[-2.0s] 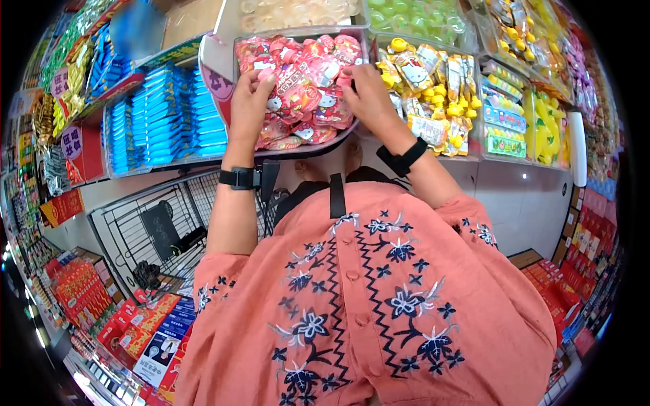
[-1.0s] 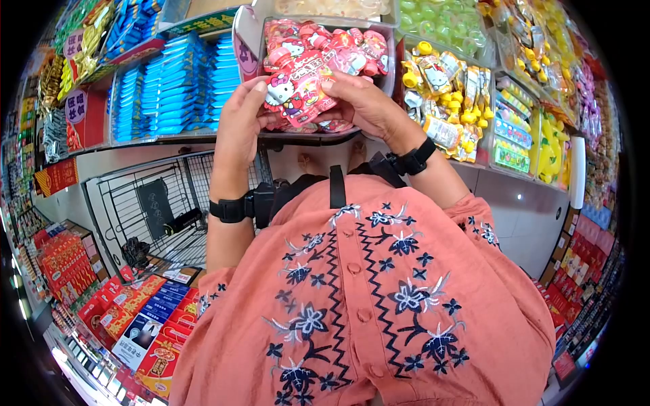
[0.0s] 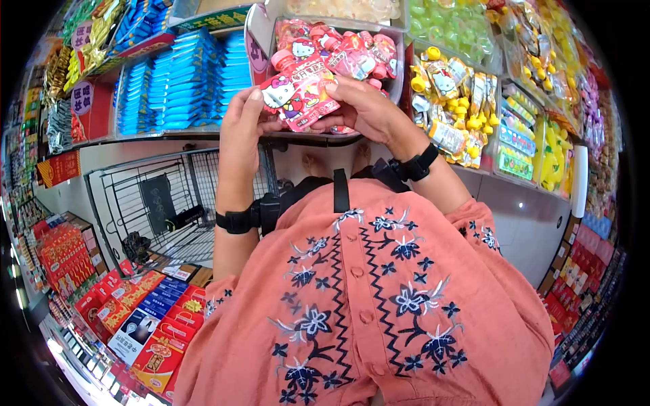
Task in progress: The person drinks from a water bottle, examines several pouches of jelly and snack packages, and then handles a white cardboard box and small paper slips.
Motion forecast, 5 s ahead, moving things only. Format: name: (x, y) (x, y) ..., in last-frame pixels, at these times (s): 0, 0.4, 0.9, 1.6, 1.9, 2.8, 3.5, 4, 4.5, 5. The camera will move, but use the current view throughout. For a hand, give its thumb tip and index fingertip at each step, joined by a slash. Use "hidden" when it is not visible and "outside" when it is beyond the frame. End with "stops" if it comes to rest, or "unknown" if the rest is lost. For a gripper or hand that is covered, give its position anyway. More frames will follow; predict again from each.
pink Hello Kitty jelly pouch: (300, 93) (303, 87) (262, 93) (261, 104) (264, 107) (269, 117) (271, 111) (276, 101) stops
left hand: (256, 89)/(265, 90) (259, 98)/(264, 96) (255, 95)/(274, 80) (217, 97)/(264, 74) (210, 100)/(268, 77) (211, 108)/(277, 90) (214, 101)/(275, 80) (217, 92)/(274, 74) (222, 88)/(278, 71) (224, 90)/(279, 74)
right hand: (329, 83)/(311, 87) (335, 74)/(317, 73) (320, 104)/(302, 93) (320, 96)/(305, 95) (322, 97)/(307, 96) (318, 107)/(309, 105) (319, 105)/(311, 98) (323, 97)/(312, 92) stops

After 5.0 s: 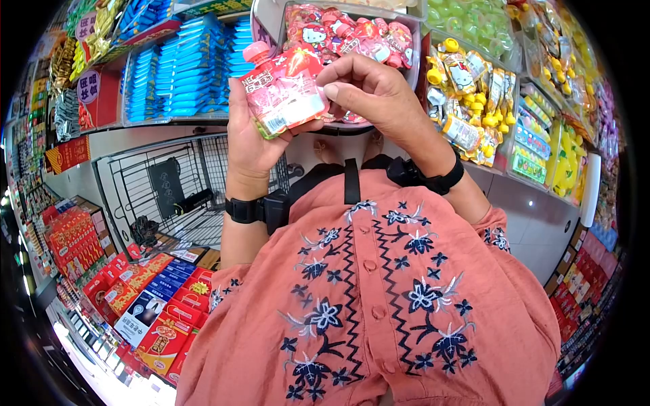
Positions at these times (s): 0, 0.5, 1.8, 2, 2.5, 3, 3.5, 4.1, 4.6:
pink Hello Kitty jelly pouch: (285, 91) (285, 95) (293, 98) (294, 96) (292, 97) (289, 98) (279, 97) (275, 101) (275, 103)
pink Hello Kitty jelly pouch: (372, 48) (372, 48) (372, 48) (372, 48) (368, 52) (367, 53) (395, 85) (381, 102) (371, 94)
left hand: (227, 81)/(287, 63) (229, 84)/(289, 67) (246, 85)/(293, 77) (249, 85)/(289, 79) unknown
right hand: (329, 90)/(319, 82) (330, 94)/(322, 86) (370, 76)/(366, 72) (385, 82)/(388, 73) (384, 77)/(391, 71) (375, 77)/(386, 72) (421, 43)/(404, 27) (406, 44)/(360, 26) (390, 36)/(346, 26)

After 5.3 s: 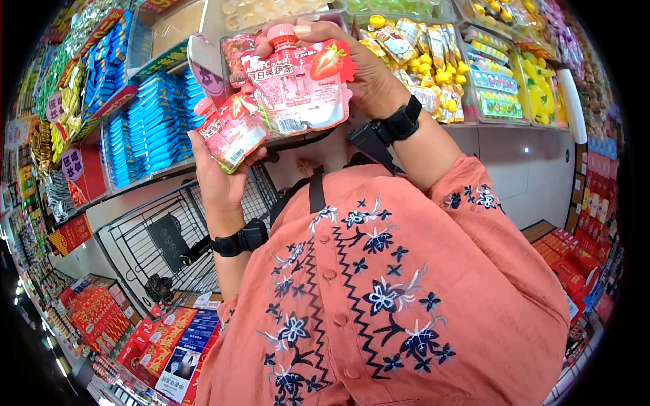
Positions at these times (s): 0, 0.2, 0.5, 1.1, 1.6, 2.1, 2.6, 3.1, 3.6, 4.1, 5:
pink Hello Kitty jelly pouch: (234, 131) (235, 131) (239, 132) (251, 129) (272, 113) (315, 86) (333, 81) stops
pink Hello Kitty jelly pouch: (299, 87) (303, 89) (309, 92) (329, 84) (364, 56) (427, 40) (444, 36) (446, 36) (454, 35) (469, 5) outside
left hand: (190, 134)/(225, 112) (192, 135)/(227, 113) (194, 136)/(232, 114) (204, 132)/(241, 110) (221, 116)/(262, 94) (269, 75)/(300, 60) (289, 64)/(319, 54) (286, 71)/(315, 60) (294, 69)/(323, 60) (296, 65)/(324, 58) (292, 72)/(316, 57)
right hand: (303, 27)/(265, 36) (308, 30)/(269, 33) (313, 35)/(272, 32) (331, 28)/(291, 29) (370, 7)/(331, 5) outside outside outside outside outside unknown

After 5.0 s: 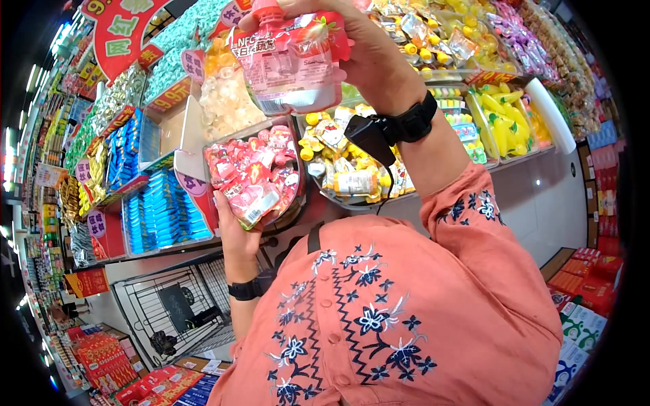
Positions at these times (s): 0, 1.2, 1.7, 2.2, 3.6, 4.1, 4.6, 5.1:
pink Hello Kitty jelly pouch: (251, 194) (254, 196) (255, 196) (256, 197) (207, 170) (203, 178) (206, 181) (241, 194)
pink Hello Kitty jelly pouch: (291, 65) (287, 67) (287, 68) (288, 68) (272, 97) (264, 106) (264, 113) (277, 161)
left hand: (217, 191)/(239, 174) (217, 192)/(244, 175) (218, 191)/(244, 175) (219, 192)/(243, 175) (159, 174)/(200, 144) (156, 185)/(196, 154) (158, 190)/(197, 157) (215, 190)/(232, 179)
right hand: outside/(251, 3) (281, 7)/(253, 21) (290, 8)/(253, 23) (291, 8)/(252, 22) (269, 48)/(249, 59) (260, 57)/(237, 70) (257, 62)/(238, 76) (262, 134)/(261, 131)

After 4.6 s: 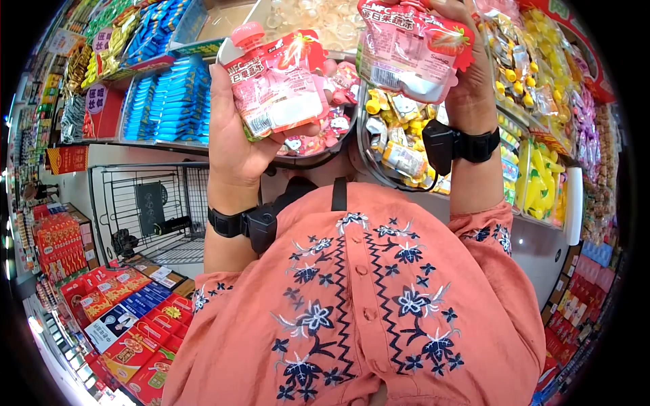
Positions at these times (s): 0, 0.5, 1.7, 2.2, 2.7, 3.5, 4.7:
pink Hello Kitty jelly pouch: (277, 84) (287, 116) hidden hidden hidden hidden hidden
pink Hello Kitty jelly pouch: (411, 51) (355, 100) hidden hidden hidden hidden hidden
pink Hello Kitty jelly pouch: hidden hidden (318, 89) (331, 74) (370, 75) (357, 73) (403, 92)
left hand: (206, 68)/(276, 50) (260, 98)/(282, 94) (303, 85)/(289, 82) (322, 69)/(317, 69) (382, 106)/(379, 88) (309, 80)/(314, 77) (399, 136)/(389, 96)
right hand: (445, 1)/outside (355, 64)/(351, 60) (334, 108)/(335, 99) (324, 101)/(344, 57) (371, 90)/(361, 84) (389, 46)/(351, 41) (430, 78)/(394, 80)

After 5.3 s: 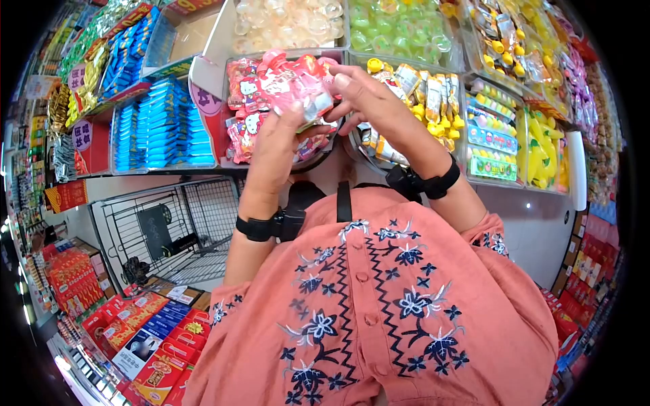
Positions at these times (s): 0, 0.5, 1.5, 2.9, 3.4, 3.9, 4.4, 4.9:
pink Hello Kitty jelly pouch: (298, 89) (285, 92) (294, 100) (294, 95) (294, 96) (297, 98) (309, 95) (254, 92)
left hand: (297, 102)/(316, 93) (258, 102)/(296, 91) (253, 110)/(295, 93) (259, 106)/(296, 91) (258, 107)/(295, 91) (261, 109)/(298, 95) (273, 103)/(311, 92) (246, 103)/(258, 87)
right hand: (340, 81)/(327, 72) (322, 93)/(316, 90) (334, 104)/(327, 103) (334, 101)/(327, 97) (330, 97)/(328, 98) (334, 102)/(328, 98) (346, 99)/(342, 98) (359, 84)/(349, 81)

